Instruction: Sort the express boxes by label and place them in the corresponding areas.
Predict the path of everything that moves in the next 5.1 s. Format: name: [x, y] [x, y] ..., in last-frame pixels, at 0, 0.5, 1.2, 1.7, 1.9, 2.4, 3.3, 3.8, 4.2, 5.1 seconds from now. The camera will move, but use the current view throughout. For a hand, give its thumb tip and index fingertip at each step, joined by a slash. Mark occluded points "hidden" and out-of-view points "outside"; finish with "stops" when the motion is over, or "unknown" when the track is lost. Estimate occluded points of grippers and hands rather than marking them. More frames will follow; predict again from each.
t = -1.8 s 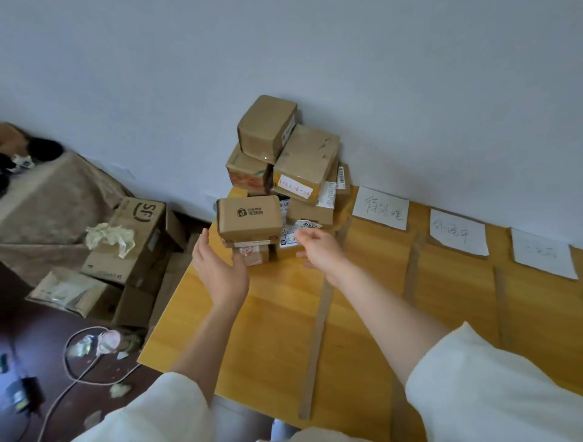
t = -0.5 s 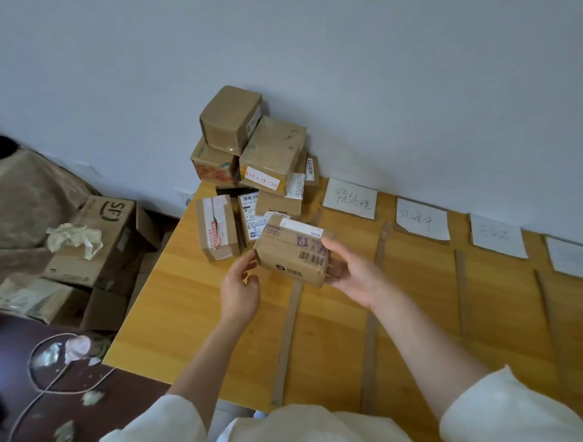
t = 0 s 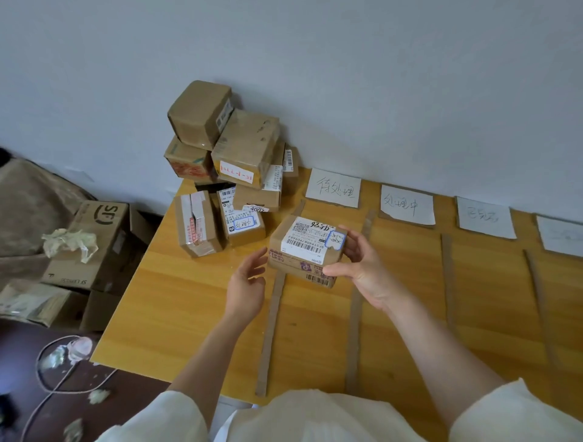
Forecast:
small cardboard box with black handwriting on its label: [306, 250] [322, 247] [338, 259] [420, 285] [469, 297] outside outside stops
left hand: [257, 282]/[267, 249] [295, 249]/[294, 257] [339, 283]/[321, 262] [388, 302]/[381, 295] [434, 326]/[432, 314] [499, 352]/[487, 330] [503, 338]/[492, 321] [469, 333]/[464, 325] [378, 320]/[373, 312] [210, 197]/[191, 184]
right hand: [320, 276]/[331, 231] [330, 279]/[349, 233] [350, 268]/[346, 260] [447, 296]/[437, 289] [506, 310]/[488, 305] outside outside [531, 299]/[535, 308] [420, 295]/[421, 301] [263, 174]/[264, 182]

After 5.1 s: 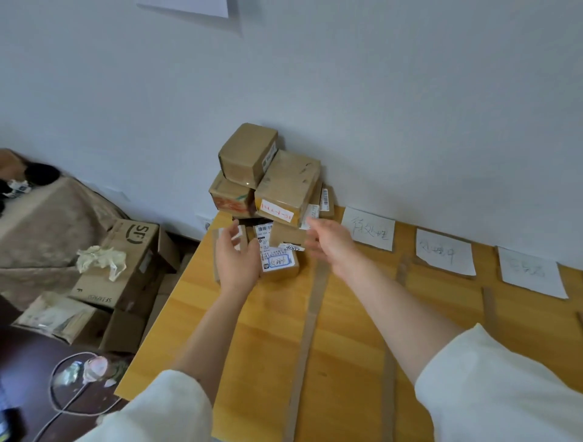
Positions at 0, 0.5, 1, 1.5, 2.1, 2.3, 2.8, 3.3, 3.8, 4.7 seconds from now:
cardboard box with barcode label and small white end sticker: [249, 155] [251, 151] [255, 134] [317, 203] [372, 274] [386, 289] [399, 279] [446, 315] outside outside
left hand: [253, 237]/[235, 222] [265, 167]/[215, 145] [243, 147]/[219, 151] [274, 211]/[314, 232] [337, 263]/[347, 267] [374, 284]/[374, 283] [399, 302]/[406, 300] [431, 332]/[433, 336] [492, 389]/[469, 364] [491, 399]/[465, 372]
right hand: [307, 217]/[307, 225] [275, 157]/[278, 166] [299, 165]/[297, 170] [322, 216]/[313, 207] [397, 276]/[381, 252] [409, 287]/[397, 267] [441, 308]/[419, 300] [498, 344]/[482, 339] outside outside

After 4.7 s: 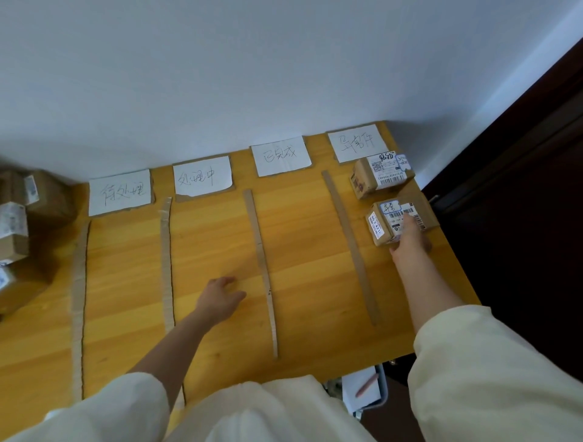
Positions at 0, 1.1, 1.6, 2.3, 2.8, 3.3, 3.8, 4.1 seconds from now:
left hand: [245, 289]/[233, 277] [224, 290]/[221, 283] [103, 327]/[104, 318] outside [8, 358]/outside [14, 366]/outside outside outside
right hand: [401, 217]/[408, 229] [304, 234]/[300, 241] [127, 296]/[128, 299] outside outside outside outside outside

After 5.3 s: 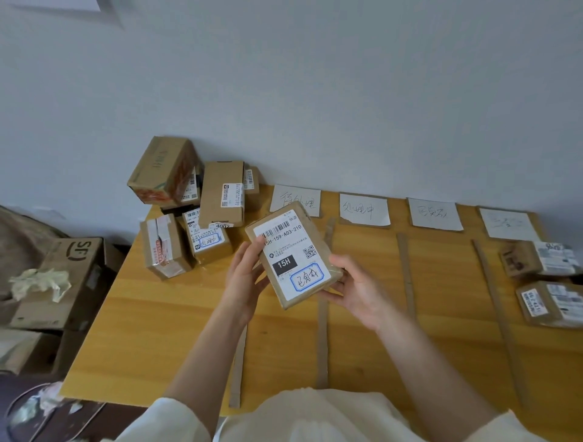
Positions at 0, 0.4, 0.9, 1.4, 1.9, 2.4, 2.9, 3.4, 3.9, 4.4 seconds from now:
yellow-taped cardboard box with 15H label: [293, 254] [309, 274] [390, 274] [459, 252] [454, 250] stops
left hand: [267, 240]/[260, 245] [288, 255]/[292, 260] [347, 297]/[338, 289] [376, 317]/[365, 300] [375, 319]/[362, 302] [363, 303]/[353, 292] [251, 292]/[242, 284] [208, 256]/[200, 235] [208, 259]/[204, 238] [204, 247]/[197, 231]
right hand: [327, 263]/[314, 263] [333, 277]/[324, 286] [415, 284]/[406, 290] [467, 248]/[460, 265] [454, 250]/[452, 261] [396, 276]/[393, 280] [290, 276]/[289, 279] [238, 223]/[241, 228] [225, 212]/[229, 219] [241, 205]/[247, 205]

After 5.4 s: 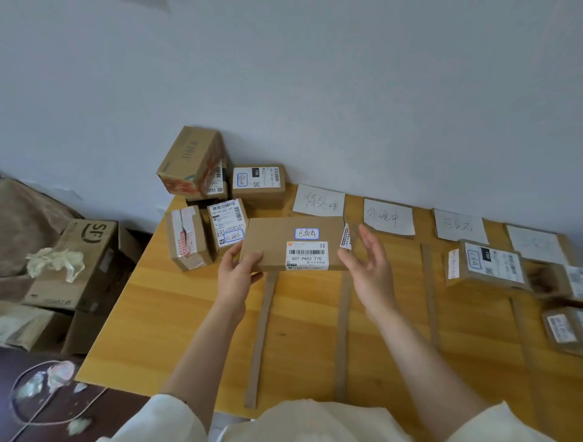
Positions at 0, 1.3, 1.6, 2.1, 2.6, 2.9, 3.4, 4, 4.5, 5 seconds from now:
long flat cardboard box: [295, 243] [451, 325] [478, 349] [485, 348] [486, 342] [489, 338] [491, 330] stops
left hand: [259, 253]/[247, 242] [385, 312]/[374, 303] [402, 339]/[390, 322] [405, 359]/[390, 336] [405, 359]/[390, 339] [404, 357]/[389, 337] [342, 320]/[333, 306] [209, 274]/[194, 256] [205, 258]/[186, 233] [207, 257]/[189, 236]
right hand: [340, 252]/[358, 225] [465, 336]/[470, 328] [505, 349]/[513, 346] [505, 348]/[520, 338] [481, 358]/[499, 337] [479, 350]/[496, 331] [375, 305]/[374, 304] [246, 261]/[258, 246] [209, 245]/[240, 216] [208, 248]/[240, 218]

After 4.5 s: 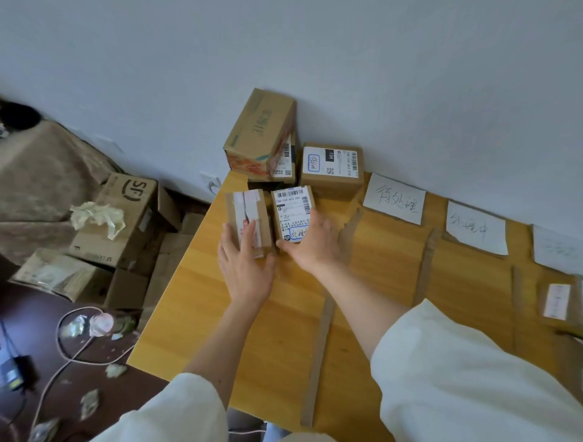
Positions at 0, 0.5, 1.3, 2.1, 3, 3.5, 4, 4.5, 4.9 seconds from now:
small cardboard box with large white label and blue-edged sticker: [295, 215] [294, 217] [359, 240] [422, 292] [498, 276] stops
left hand: [271, 255]/[252, 223] [272, 254]/[254, 227] [290, 259]/[266, 232] [412, 302]/[391, 284] [402, 325]/[383, 312] [395, 325]/[380, 313] [310, 301]/[302, 287] [259, 303]/[246, 287] [256, 304]/[244, 287]
right hand: [277, 241]/[311, 209] [276, 245]/[312, 212] [343, 272]/[394, 244] [450, 317]/[439, 318] [492, 278]/[473, 291] [428, 311]/[426, 317] [337, 279]/[342, 281] [255, 251]/[287, 209] [254, 245]/[287, 214]

